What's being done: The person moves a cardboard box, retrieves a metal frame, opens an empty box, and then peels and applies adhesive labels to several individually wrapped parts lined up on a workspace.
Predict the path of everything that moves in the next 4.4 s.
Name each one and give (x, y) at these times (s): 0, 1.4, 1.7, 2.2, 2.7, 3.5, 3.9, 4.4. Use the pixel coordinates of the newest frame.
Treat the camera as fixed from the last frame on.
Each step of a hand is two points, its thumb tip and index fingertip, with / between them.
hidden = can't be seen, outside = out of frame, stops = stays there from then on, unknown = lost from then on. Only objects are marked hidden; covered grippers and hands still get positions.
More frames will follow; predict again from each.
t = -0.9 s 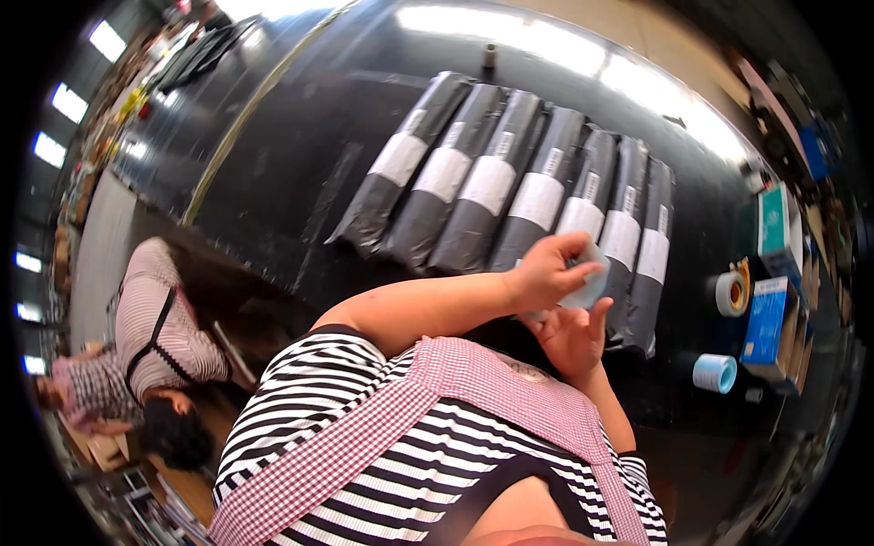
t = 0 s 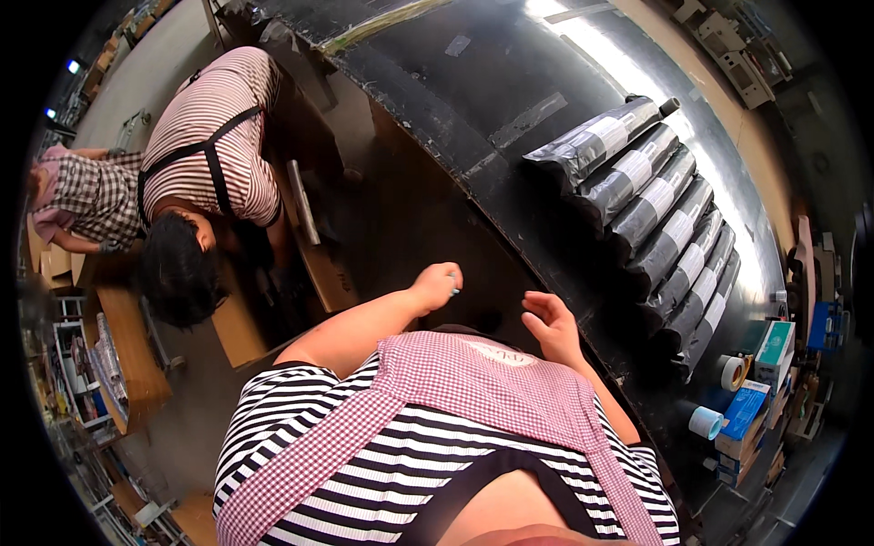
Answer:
bunch of three black wrapped packages: (705, 284) (705, 284) (579, 166) (605, 216) (610, 228) (649, 209) (576, 207) (538, 239)
left hand: (451, 280)/(460, 285) (556, 197)/(553, 194) (561, 160)/(551, 121) (593, 204)/(555, 175) (607, 225)/(563, 184) (624, 303)/(597, 171) (509, 346)/(414, 214) (418, 390)/(304, 272)
right hand: (525, 316)/(526, 299) (652, 216)/(673, 212) (589, 182)/(631, 184) (638, 219)/(645, 206) (639, 232)/(640, 219) (656, 285)/(661, 220) (576, 310)/(628, 237) (504, 360)/(578, 278)

